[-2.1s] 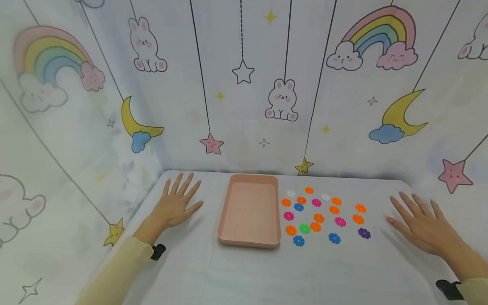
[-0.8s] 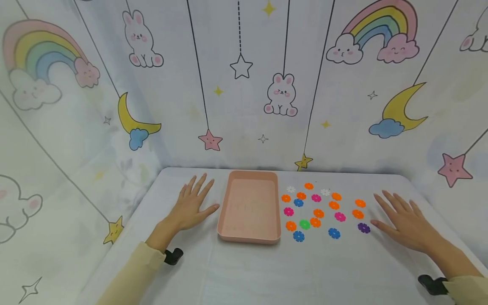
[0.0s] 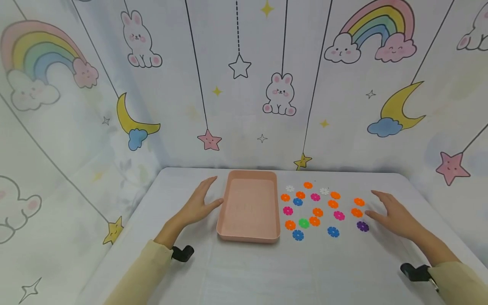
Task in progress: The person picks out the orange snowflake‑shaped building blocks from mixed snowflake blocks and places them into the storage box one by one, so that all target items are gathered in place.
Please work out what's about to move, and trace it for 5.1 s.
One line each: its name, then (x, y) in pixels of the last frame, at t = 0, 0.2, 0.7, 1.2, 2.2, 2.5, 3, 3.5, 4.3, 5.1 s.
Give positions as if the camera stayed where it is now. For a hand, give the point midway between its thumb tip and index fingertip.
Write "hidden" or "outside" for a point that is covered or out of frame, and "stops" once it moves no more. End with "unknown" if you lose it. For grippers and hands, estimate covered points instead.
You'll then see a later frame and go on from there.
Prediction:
orange snowflake block: (359, 202) (359, 202) (359, 202) (359, 202) (360, 202) (361, 203) (359, 204) (345, 201) (323, 201) (299, 203)
left hand: (221, 188) (221, 187) (221, 190) (220, 195) (225, 199) stops
right hand: (370, 203) (372, 202) (369, 201) (366, 203) (366, 204) (369, 204) (365, 204) (351, 201) (329, 201) (305, 203)

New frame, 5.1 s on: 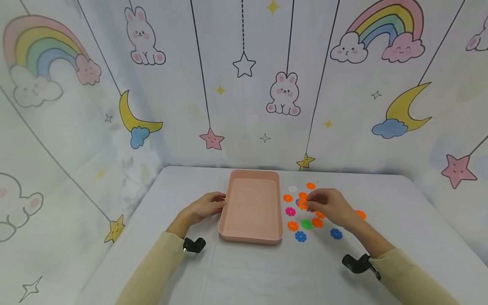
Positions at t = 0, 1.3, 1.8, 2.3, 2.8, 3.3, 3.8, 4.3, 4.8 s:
orange snowflake block: (303, 204) (257, 216) (238, 219) (234, 222) stops
right hand: (309, 204) (260, 215) (241, 218) (237, 221) (237, 222) (242, 219) (264, 218) (303, 204) (339, 192)

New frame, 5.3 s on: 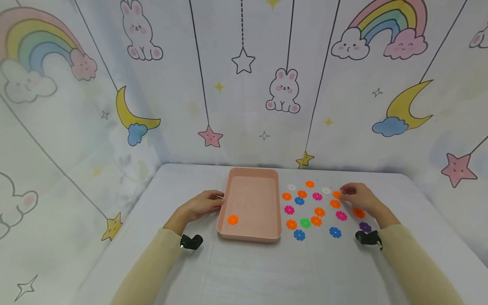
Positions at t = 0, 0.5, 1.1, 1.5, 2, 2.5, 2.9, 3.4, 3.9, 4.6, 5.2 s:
orange snowflake block: (337, 195) (337, 195) (339, 194) (339, 195) (333, 195) (321, 197) (313, 198) (301, 199) (284, 203) (260, 213) (247, 219)
right hand: (342, 195) (342, 196) (346, 195) (346, 195) (338, 195) (326, 196) (318, 197) (306, 199) (289, 203) (265, 213) (250, 217)

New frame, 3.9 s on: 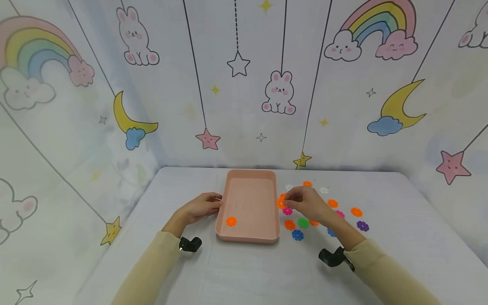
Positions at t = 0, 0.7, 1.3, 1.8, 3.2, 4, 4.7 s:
orange snowflake block: (281, 203) (258, 214) (245, 220) stops
right hand: (286, 203) (262, 214) (248, 218) (247, 221) (247, 221) (287, 211) (351, 201)

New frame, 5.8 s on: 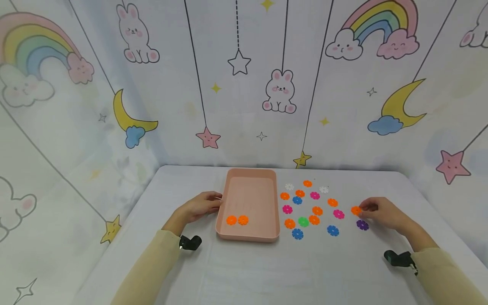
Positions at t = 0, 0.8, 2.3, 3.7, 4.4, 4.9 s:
orange snowflake block: (356, 211) (354, 210) (298, 208) (254, 218) (254, 220) (256, 222)
right hand: (362, 213) (360, 211) (303, 208) (257, 216) (257, 220) (260, 220)

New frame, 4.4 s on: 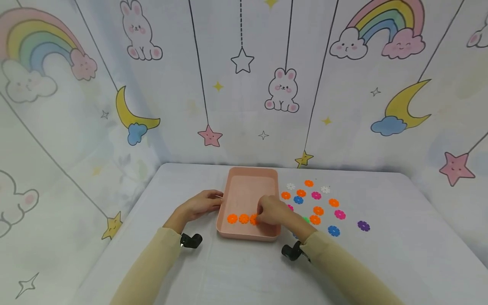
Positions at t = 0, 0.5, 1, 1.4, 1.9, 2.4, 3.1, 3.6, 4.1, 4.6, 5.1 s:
orange snowflake block: (334, 202) (334, 202) (334, 202) (334, 202) (334, 202) (334, 202) (334, 203) (333, 204) (319, 202) (286, 202) (265, 206)
right hand: (258, 219) (261, 219) (267, 215) (302, 204) (337, 199) (339, 204) (338, 205) (339, 204) (322, 201) (290, 202) (268, 206)

